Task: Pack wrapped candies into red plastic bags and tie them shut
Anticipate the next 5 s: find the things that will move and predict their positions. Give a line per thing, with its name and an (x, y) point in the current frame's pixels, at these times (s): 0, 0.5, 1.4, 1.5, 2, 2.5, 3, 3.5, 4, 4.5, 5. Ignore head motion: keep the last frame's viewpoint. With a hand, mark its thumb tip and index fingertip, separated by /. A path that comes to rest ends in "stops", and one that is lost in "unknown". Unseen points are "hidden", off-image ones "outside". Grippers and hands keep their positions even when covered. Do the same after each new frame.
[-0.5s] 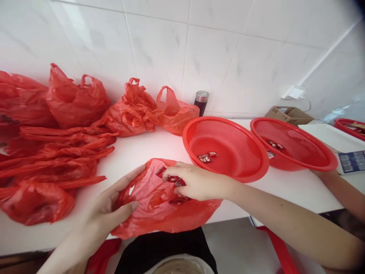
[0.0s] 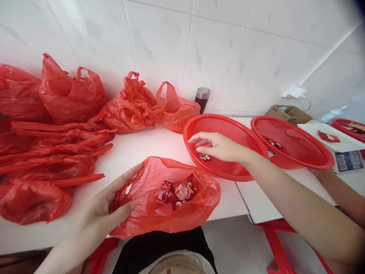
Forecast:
small red plastic bag: (165, 198) (166, 201) (154, 201) (154, 205) (169, 257) (178, 235) (170, 202) (171, 215) (172, 195) (178, 195) (179, 191)
handful of wrapped candies and snack packets: (177, 192) (177, 194) (161, 197) (164, 197) hidden hidden hidden hidden hidden hidden hidden
few small wrapped candies: (204, 156) (206, 156) (178, 194) (183, 192) hidden hidden hidden hidden hidden hidden hidden
left hand: (137, 199)/(137, 166) (140, 199)/(140, 167) (120, 209)/(119, 185) (116, 215)/(119, 203) (34, 135)/(55, 123) (188, 145)/(170, 169) (168, 171)/(175, 177) (153, 175)/(157, 180) (152, 174)/(154, 181) (162, 170)/(160, 178) (166, 167)/(163, 174)
right hand: (198, 151)/(188, 143) (208, 160)/(204, 156) (191, 213)/(181, 198) (210, 209)/(203, 204) (281, 133)/(270, 137) (183, 154)/(167, 136) (187, 156)/(173, 150) (194, 176)/(201, 190) (195, 179)/(193, 181) (196, 180)/(200, 185) (200, 179)/(201, 180)

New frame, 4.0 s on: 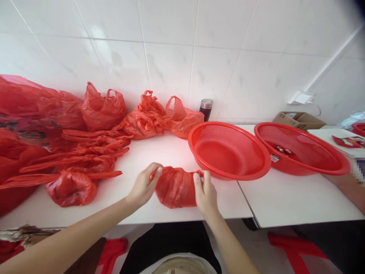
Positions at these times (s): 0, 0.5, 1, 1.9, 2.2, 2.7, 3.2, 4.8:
small red plastic bag: (177, 188) (183, 191) (185, 189) (184, 194) (180, 194) (186, 203) outside hidden
left hand: (161, 168)/(162, 176) (169, 169)/(168, 176) (173, 167)/(170, 174) (163, 175)/(160, 182) (156, 179)/(154, 187) (184, 188)/(186, 182) (7, 236)/(39, 224) unknown
right hand: (197, 175)/(196, 178) (200, 180)/(204, 185) (204, 180)/(205, 181) (211, 187)/(211, 192) (212, 187)/(213, 193) (212, 186)/(214, 191) (209, 189)/(212, 187) outside/(30, 272)

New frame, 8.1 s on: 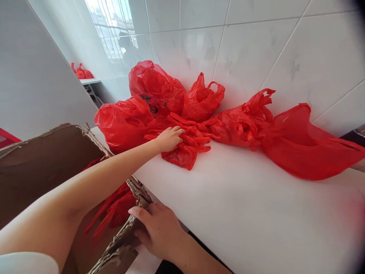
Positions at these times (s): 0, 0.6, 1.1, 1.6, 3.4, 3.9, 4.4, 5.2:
tied red candy bag 2: (180, 152) (81, 206) (115, 218) (117, 215) hidden hidden hidden hidden
tied red candy bag 3: (194, 140) (194, 140) (194, 140) (184, 142) hidden (111, 218) (119, 216) hidden
tied red candy bag 4: (196, 132) (196, 132) (196, 132) (196, 132) (196, 132) (196, 132) (194, 139) (154, 147)
left hand: (178, 144)/(181, 144) (89, 167)/(87, 172) (116, 204)/(111, 209) (177, 141)/(184, 134) unknown
right hand: (136, 235)/(131, 211) (141, 232)/(130, 213) (142, 230)/(130, 212) (144, 231)/(131, 213) (146, 226)/(132, 214) (145, 227)/(131, 214) (143, 230)/(131, 214) (145, 228)/(132, 214)

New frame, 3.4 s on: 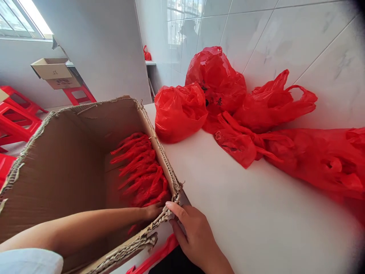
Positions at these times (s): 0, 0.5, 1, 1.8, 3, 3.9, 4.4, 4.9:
tied red candy bag 3: hidden (144, 193) (156, 200) hidden hidden hidden hidden hidden
tied red candy bag 4: (236, 146) (236, 146) (245, 149) (207, 144) (151, 197) (151, 197) hidden hidden
tied red candy bag 5: (248, 137) (248, 137) (248, 137) (248, 137) (248, 137) (204, 140) (131, 212) (149, 208)

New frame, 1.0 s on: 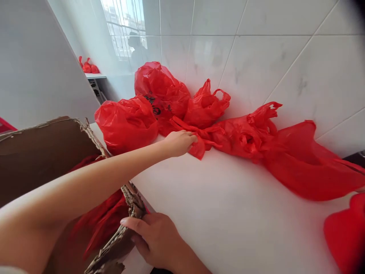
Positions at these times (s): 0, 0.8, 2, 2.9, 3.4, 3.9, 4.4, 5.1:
tied red candy bag 4: (195, 145) (153, 152) (106, 224) (106, 224) hidden hidden hidden hidden
tied red candy bag 5: (205, 139) (205, 139) (205, 139) (140, 149) (84, 254) (116, 239) (120, 239) hidden
left hand: (190, 145)/(193, 144) (153, 132)/(154, 135) (129, 164)/(120, 172) (132, 133)/(140, 132) (105, 239)/(107, 235) (123, 228)/(123, 225) (139, 229)/(139, 228) unknown
right hand: (133, 241)/(122, 222) (136, 239)/(123, 222) (135, 237)/(122, 222) (136, 237)/(125, 220) (138, 234)/(123, 221) (139, 235)/(123, 221) (139, 235)/(123, 221) outside

